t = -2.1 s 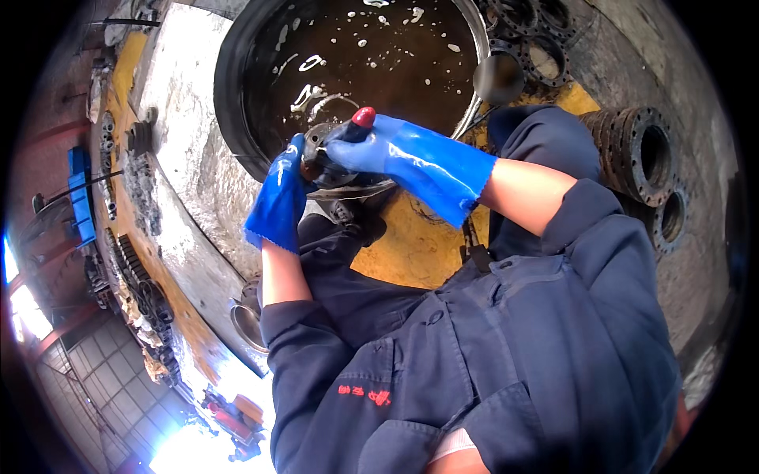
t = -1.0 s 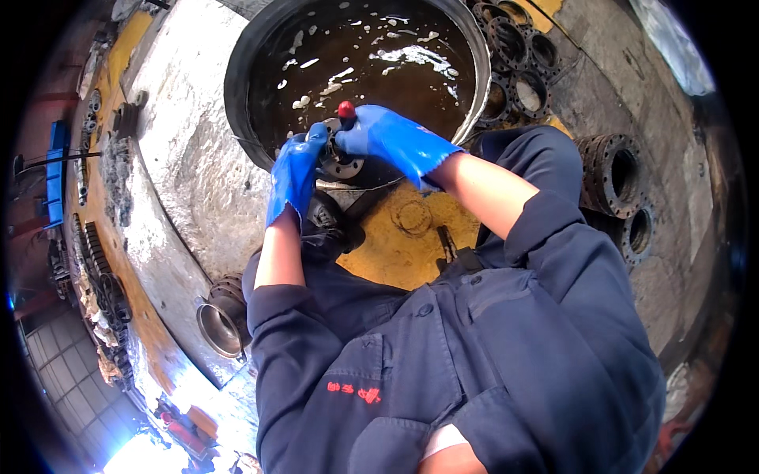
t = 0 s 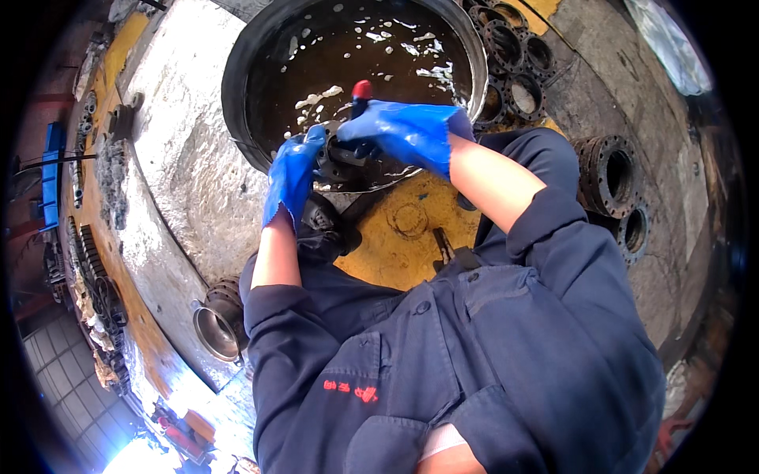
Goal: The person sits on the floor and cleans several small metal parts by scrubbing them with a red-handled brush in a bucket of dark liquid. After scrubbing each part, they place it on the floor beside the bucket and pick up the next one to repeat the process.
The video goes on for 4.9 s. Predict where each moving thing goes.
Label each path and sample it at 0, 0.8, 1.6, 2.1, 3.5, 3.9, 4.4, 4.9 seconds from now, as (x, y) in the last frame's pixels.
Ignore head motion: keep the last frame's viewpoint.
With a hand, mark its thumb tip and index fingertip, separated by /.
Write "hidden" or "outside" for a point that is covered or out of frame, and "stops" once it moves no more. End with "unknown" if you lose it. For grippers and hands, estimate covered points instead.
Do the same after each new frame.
red-handled brush: (357, 121) (398, 133) (362, 118) (394, 117) (360, 158) (371, 125) (372, 123) (369, 132)
left hand: (319, 134)/(321, 146) (321, 129)/(327, 136) (324, 125)/(324, 143) (318, 128)/(325, 142) (318, 130)/(325, 146) (328, 127)/(330, 142) (322, 128)/(323, 140) (339, 135)/(326, 139)
right hand: (346, 132)/(344, 141) (388, 135)/(385, 128) (349, 134)/(364, 139) (391, 116)/(389, 129) (347, 163)/(337, 147) (383, 139)/(375, 141) (372, 120)/(372, 140) (362, 139)/(360, 136)

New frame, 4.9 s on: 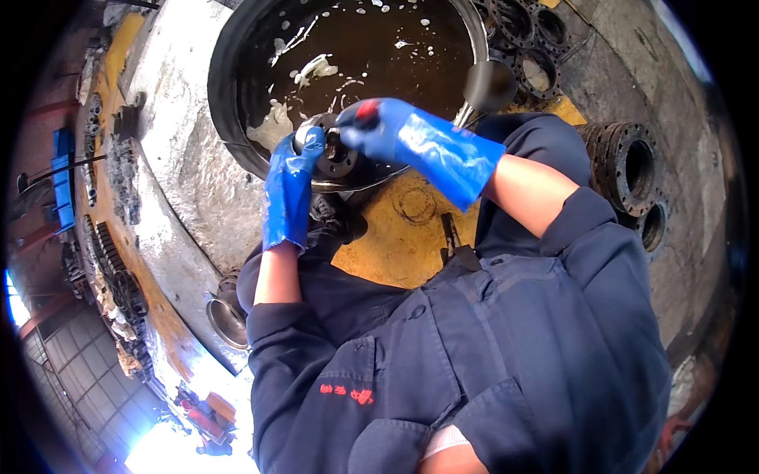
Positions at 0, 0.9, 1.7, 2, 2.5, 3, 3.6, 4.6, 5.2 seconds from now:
red-handled brush: (351, 126) (353, 134) (351, 131) (356, 125) (366, 106) (346, 134) (345, 129) (352, 128) (371, 106)
left hand: (318, 135)/(310, 136) (341, 112)/(318, 118) (326, 122)/(311, 123) (313, 118)/(300, 133) (330, 115)/(314, 123) (325, 134)/(310, 130) (324, 115)/(318, 130) (323, 111)/(303, 120) (320, 136)/(304, 137)
right hand: (343, 135)/(343, 130) (351, 143)/(353, 140) (345, 136)/(349, 133) (352, 136)/(352, 139) (364, 112)/(369, 112) (340, 138)/(343, 133) (343, 133)/(345, 126) (348, 143)/(351, 140) (363, 111)/(367, 122)

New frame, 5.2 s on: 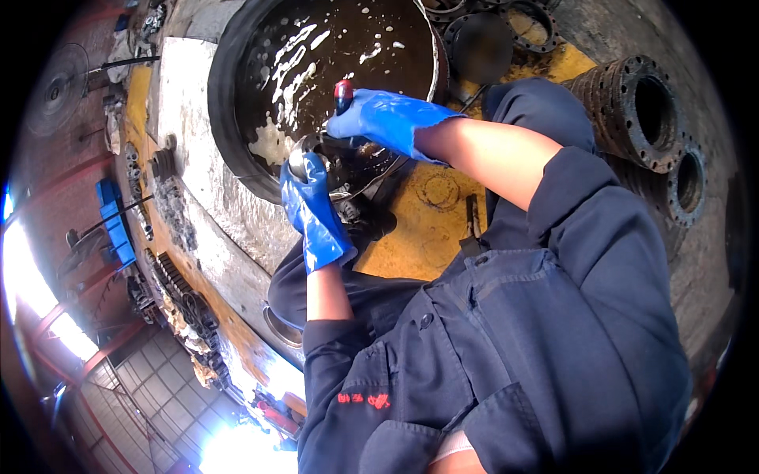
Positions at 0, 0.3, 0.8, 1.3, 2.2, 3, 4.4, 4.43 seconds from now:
red-handled brush: (340, 121) (331, 148) (336, 150) (336, 122) (351, 119) (337, 122) (339, 110) (337, 113)
round metal hub with bolt holes: (314, 162) (316, 163) (321, 172) (324, 168) (321, 169) (324, 169) (333, 166) (330, 169)
left hand: (311, 156)/(303, 158) (309, 153)/(302, 151) (311, 134)/(316, 143) (303, 141)/(308, 147) (307, 142)/(315, 151) (308, 138)/(311, 143) (308, 176)/(317, 152) (309, 173)/(318, 152)
right hand: (331, 130)/(344, 135) (330, 156)/(334, 148) (333, 162)/(333, 154) (326, 135)/(338, 134) (356, 129)/(362, 123) (336, 136)/(347, 134) (336, 112)/(342, 113) (334, 118)/(340, 119)

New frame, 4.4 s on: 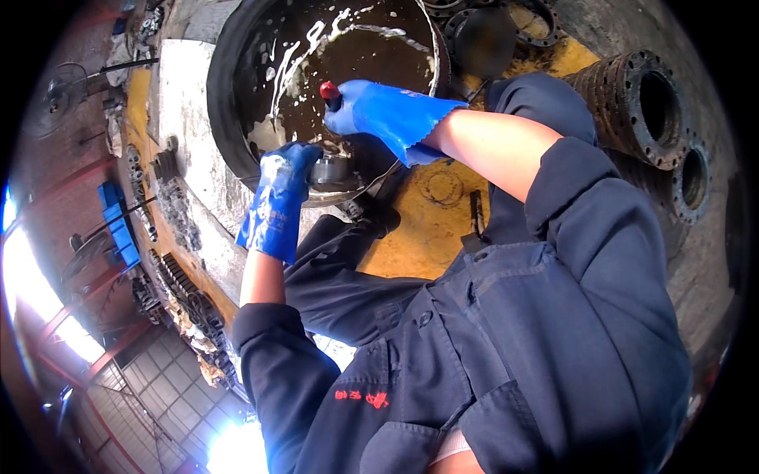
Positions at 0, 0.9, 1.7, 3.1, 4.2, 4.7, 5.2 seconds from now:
red-handled brush: (334, 115) (355, 136) (406, 100) (397, 106) (424, 41) (418, 40) (425, 39)
round metal hub with bolt holes: (331, 171) (320, 176) (257, 175) (253, 160) (245, 147) (247, 143) (220, 155)
left hand: (309, 176)/(317, 154) (306, 157)/(315, 156) (258, 174)/(274, 154) (244, 167)/(253, 156) (258, 115)/(259, 107) (255, 109)/(257, 100) (263, 114)/(265, 107)
right hand: (332, 120)/(338, 121) (363, 144)/(361, 133) (400, 103)/(400, 96) (396, 111)/(395, 104) (421, 74)/(430, 71) (420, 75)/(430, 72) (417, 64)/(415, 57)

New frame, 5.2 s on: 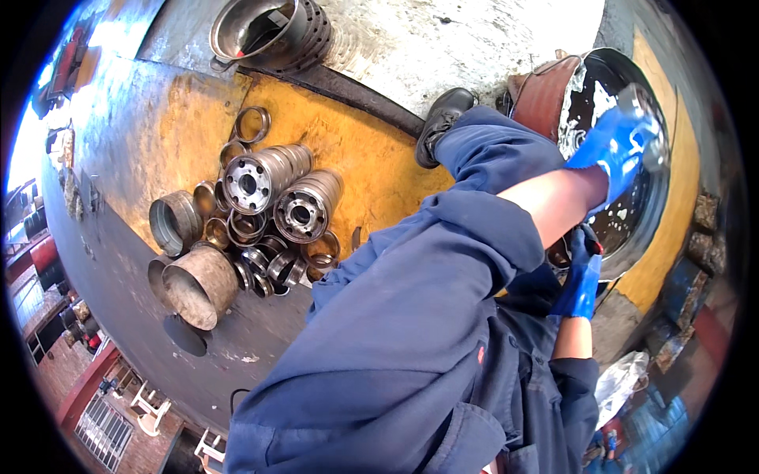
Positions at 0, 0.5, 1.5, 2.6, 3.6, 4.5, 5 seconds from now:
red-handled brush: (591, 243) (583, 233) (580, 219) (567, 207) (574, 241) (565, 236) (561, 201)
round metal hub with bolt holes: (640, 122) (430, 82) (291, 245) (301, 222) (301, 222) (301, 222) hidden
left hand: (635, 175)/(636, 176) (462, 147)/(466, 148) (300, 252)/(302, 248) (396, 207)/(398, 200) (390, 220)/(392, 208) (477, 225)/(474, 211) (434, 161)/(420, 147)
right hand: (576, 229)/(577, 223) (573, 222)/(577, 216) (569, 211)/(570, 208) (565, 216)/(565, 212) (561, 237)/(564, 231) (558, 228)/(559, 227) (555, 208)/(553, 208)

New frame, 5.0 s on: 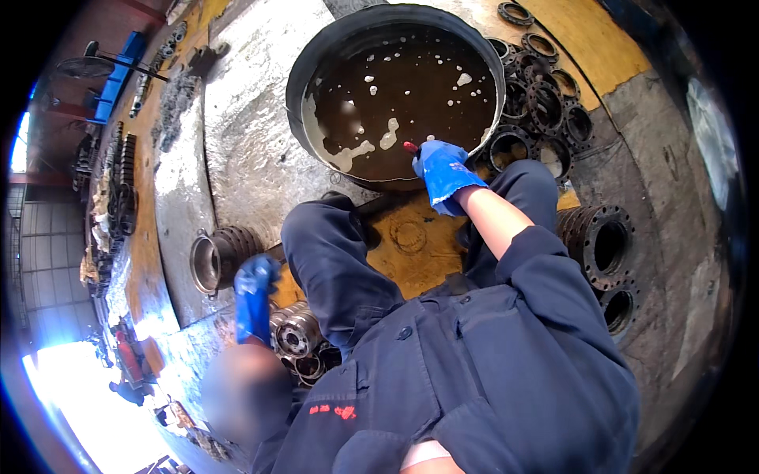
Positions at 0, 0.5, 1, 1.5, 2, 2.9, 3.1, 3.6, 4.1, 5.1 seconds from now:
red-handled brush: (419, 149) (420, 141) (397, 165) (388, 169) (388, 168) (408, 117) (409, 111) (376, 120) (373, 123) (371, 152)
round metal hub with bolt holes: hidden hidden hidden hidden hidden (343, 142) (346, 154) (350, 147) (355, 151) (348, 159)
left hand: (262, 261)/(268, 259) (342, 128)/(320, 107) (355, 117)/(344, 118) (352, 125)/(343, 116) (339, 127)/(338, 121) (335, 144)/(327, 142) (343, 153)/(331, 146) (363, 152)/(360, 138) (359, 153)/(357, 137) (320, 149)/(326, 135)
right hand: (418, 160)/(427, 158) (414, 149)/(423, 148) (409, 172)/(408, 173) (409, 178)/(406, 174) (408, 178)/(405, 174) (409, 127)/(417, 131) (407, 115)/(414, 122) (365, 115)/(358, 123) (365, 122)/(359, 130) (366, 151)/(367, 162)

